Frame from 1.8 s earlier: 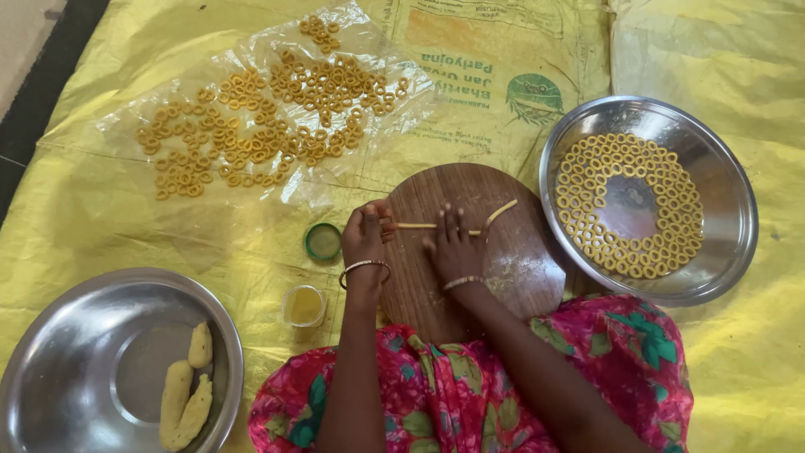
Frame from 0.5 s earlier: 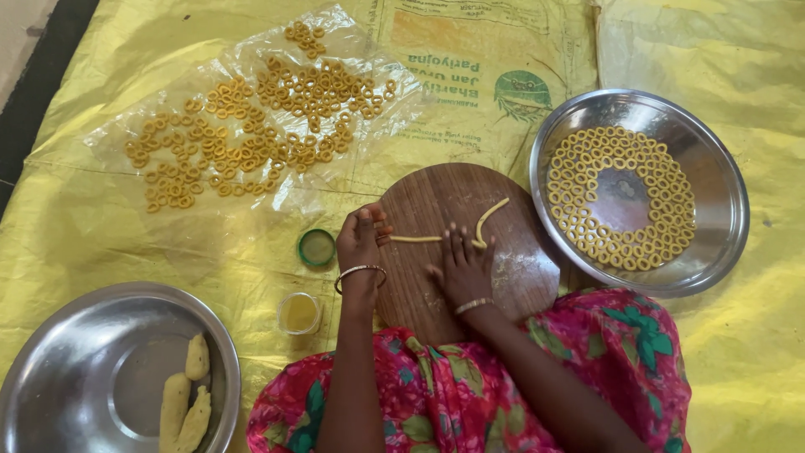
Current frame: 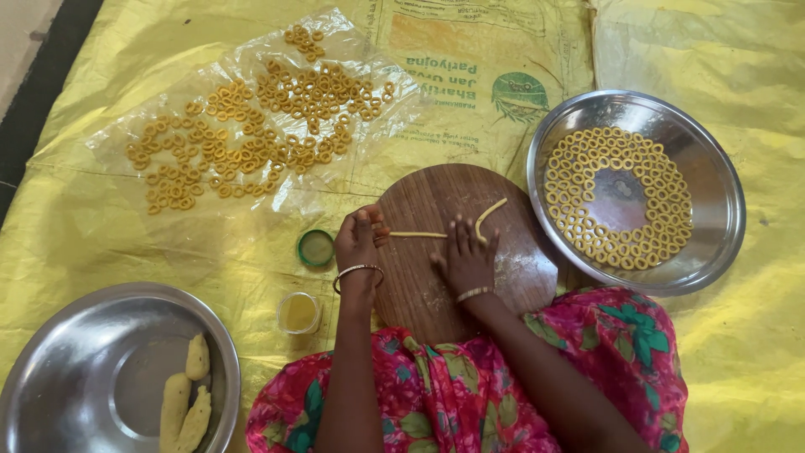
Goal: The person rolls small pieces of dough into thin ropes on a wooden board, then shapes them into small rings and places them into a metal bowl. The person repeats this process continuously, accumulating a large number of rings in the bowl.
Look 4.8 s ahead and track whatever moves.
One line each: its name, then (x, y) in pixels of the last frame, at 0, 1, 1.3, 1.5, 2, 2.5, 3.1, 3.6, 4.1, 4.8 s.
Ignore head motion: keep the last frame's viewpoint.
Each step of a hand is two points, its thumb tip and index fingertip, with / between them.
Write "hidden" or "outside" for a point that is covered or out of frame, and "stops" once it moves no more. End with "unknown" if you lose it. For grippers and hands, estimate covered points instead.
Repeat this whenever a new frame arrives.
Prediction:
thin dough rope: (445, 235) (456, 238) (433, 238) (460, 238) (472, 240) (464, 244) (465, 245) (468, 238) (468, 229) (472, 226)
left hand: (361, 212)/(376, 211) (361, 212)/(376, 212) (364, 214)/(375, 213) (363, 220)/(372, 216) (398, 244)/(416, 248) (412, 251)/(428, 257) (415, 260)/(420, 269) (429, 248)/(432, 248) (433, 248)/(436, 248) (439, 258)/(432, 254)
right hand: (434, 254)/(454, 221) (453, 250)/(469, 222) (440, 238)/(436, 227) (393, 234)/(391, 226) (417, 246)/(419, 238) (446, 294)/(439, 283) (444, 303)/(437, 290) (461, 257)/(454, 249) (452, 259)/(449, 252) (449, 261)/(436, 249)

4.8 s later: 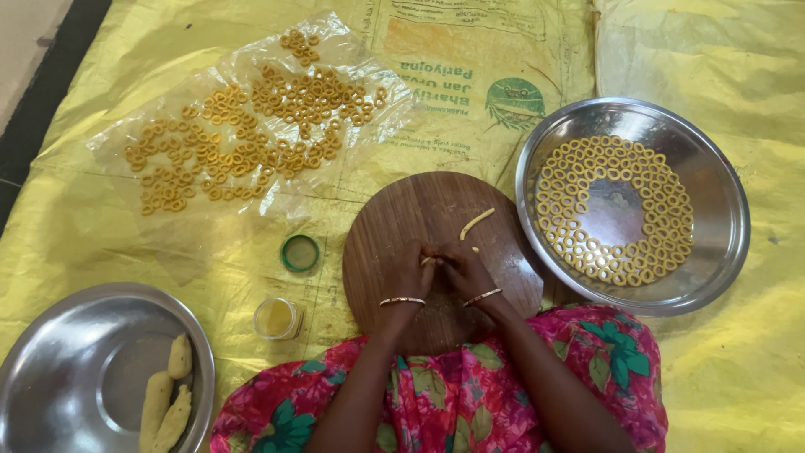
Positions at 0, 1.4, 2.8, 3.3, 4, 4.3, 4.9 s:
thin dough rope: (465, 229) (464, 230) (441, 252) (462, 234) (456, 249) (460, 242) (460, 241)
small dough ring: (429, 260) (437, 257) (406, 247) (353, 230) stops
left hand: (431, 260)/(425, 255) (429, 255)/(431, 255) (401, 244)/(399, 241) (401, 242)/(408, 252) (424, 253)/(422, 247) stops
right hand: (442, 263)/(430, 251) (445, 254)/(443, 249) (444, 252)/(445, 244) (430, 269)/(426, 258) (449, 266)/(448, 261) (441, 264)/(444, 257) (446, 262)/(446, 253)

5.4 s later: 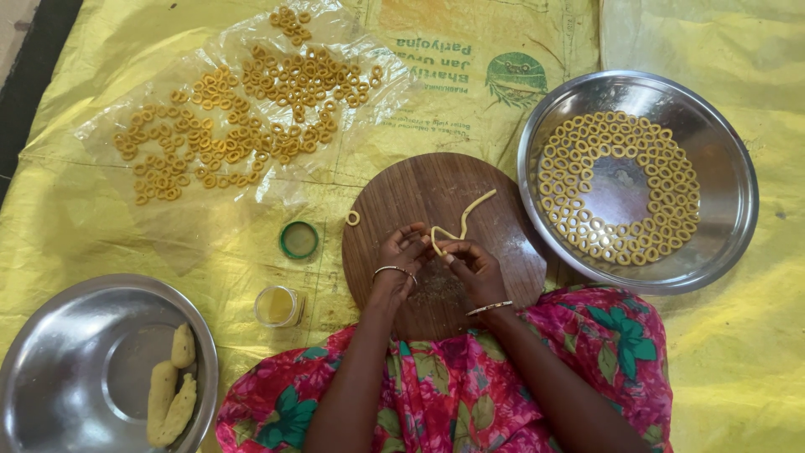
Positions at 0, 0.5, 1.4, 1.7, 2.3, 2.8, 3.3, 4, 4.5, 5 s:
thin dough rope: (459, 237) (459, 231) (462, 222) (466, 219) (462, 223) (465, 215) (465, 215) (462, 222) (419, 223) (456, 233)
left hand: (426, 239)/(422, 227) (419, 232)/(417, 226) (416, 239)/(413, 232) (410, 238)/(409, 232) (420, 244)/(417, 233) (404, 223)/(402, 223) (410, 227)/(437, 234) (394, 214)/(402, 214) (325, 205)/(338, 202) (360, 209)/(365, 202)
right hand: (448, 258)/(446, 252) (438, 274)/(432, 265) (462, 245)/(454, 237) (470, 243)/(460, 233) (477, 223)/(468, 213) (441, 276)/(429, 261) (435, 262)/(423, 240) (496, 196)/(493, 187) (457, 196)/(455, 185) (503, 207)/(506, 204)

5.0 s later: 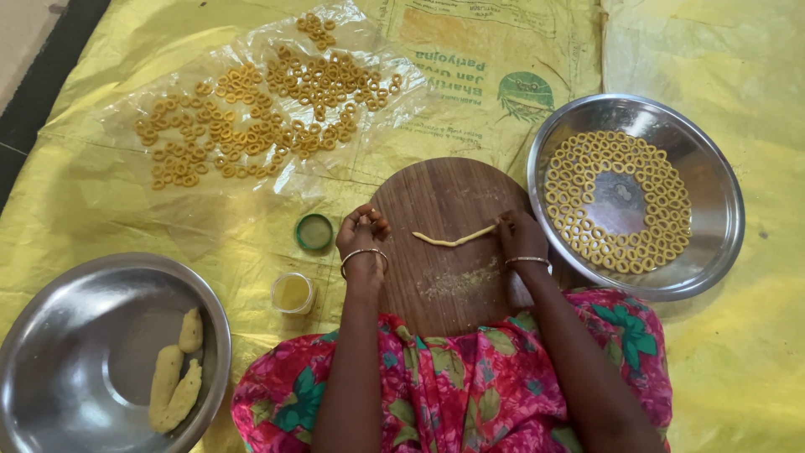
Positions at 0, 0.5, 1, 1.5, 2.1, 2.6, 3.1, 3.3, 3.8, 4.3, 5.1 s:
thin dough rope: (454, 243) (461, 231) (457, 238) (461, 214) (457, 240) (456, 237) (455, 230) (457, 240) (458, 244) (460, 242) (461, 236)
left hand: (364, 214)/(369, 207) (362, 207)/(372, 208) (358, 202)/(372, 204) (360, 202)/(372, 198) stops
right hand: (500, 220)/(502, 217) (423, 266)/(439, 227) (429, 271)/(432, 239) (412, 230)/(430, 196) (416, 268)/(421, 235) (401, 274)/(404, 239) (398, 268)/(400, 232) (399, 271)/(403, 234) (402, 272)/(412, 236) (403, 270)/(416, 234) (406, 268)/(419, 231)

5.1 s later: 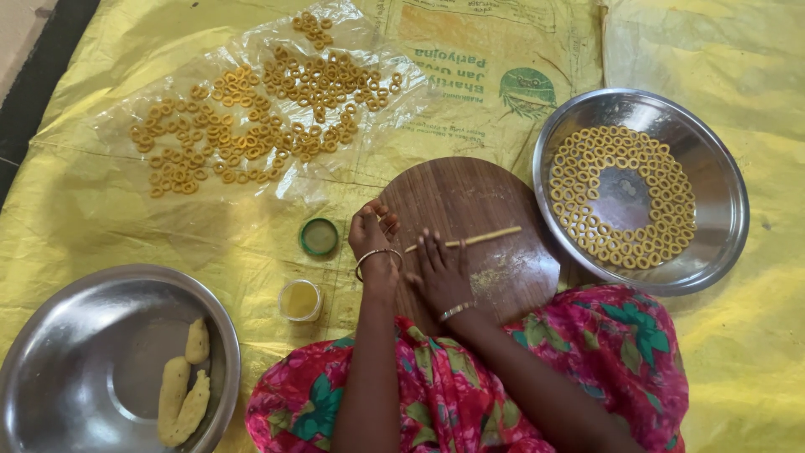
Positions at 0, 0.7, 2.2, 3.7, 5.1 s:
thin dough rope: (464, 242) (464, 247) (470, 247) (474, 246) (476, 256)
right hand: (409, 275)/(421, 237) (411, 273)/(426, 235) (424, 272)/(442, 235) (434, 267)/(457, 231) (449, 293)/(469, 252)

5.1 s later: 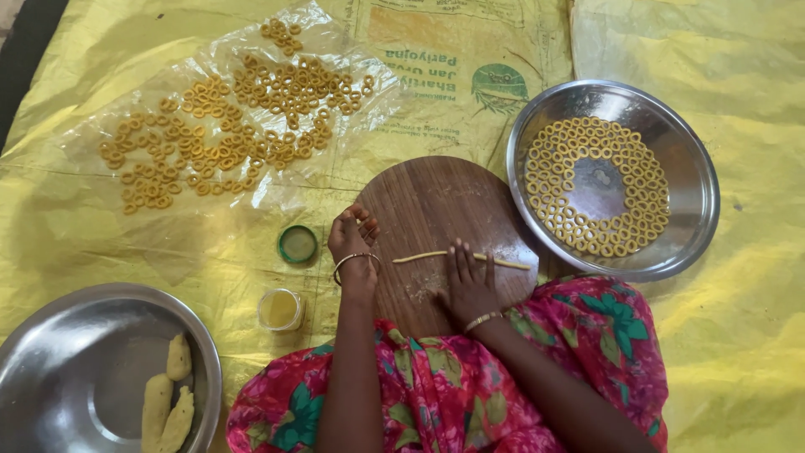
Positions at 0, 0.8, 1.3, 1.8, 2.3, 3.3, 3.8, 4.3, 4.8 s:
thin dough rope: (460, 253) (465, 244) (456, 252) (461, 254) (432, 239) (431, 233) (434, 230) stops
left hand: (347, 212)/(359, 209) (348, 212)/(359, 209) (407, 264)/(399, 248) (395, 250)/(396, 244) (367, 258)/(366, 247) (371, 233)/(364, 230) (379, 230)/(371, 225) (383, 233)/(374, 227) (384, 234)/(375, 228)
right hand: (435, 291)/(453, 249) (441, 269)/(465, 229) (514, 258)/(513, 247) (514, 251)/(520, 243) (488, 218)/(486, 203) (420, 259)/(424, 223) (424, 254)/(430, 218) (426, 250)/(434, 213) (429, 244)/(438, 207)

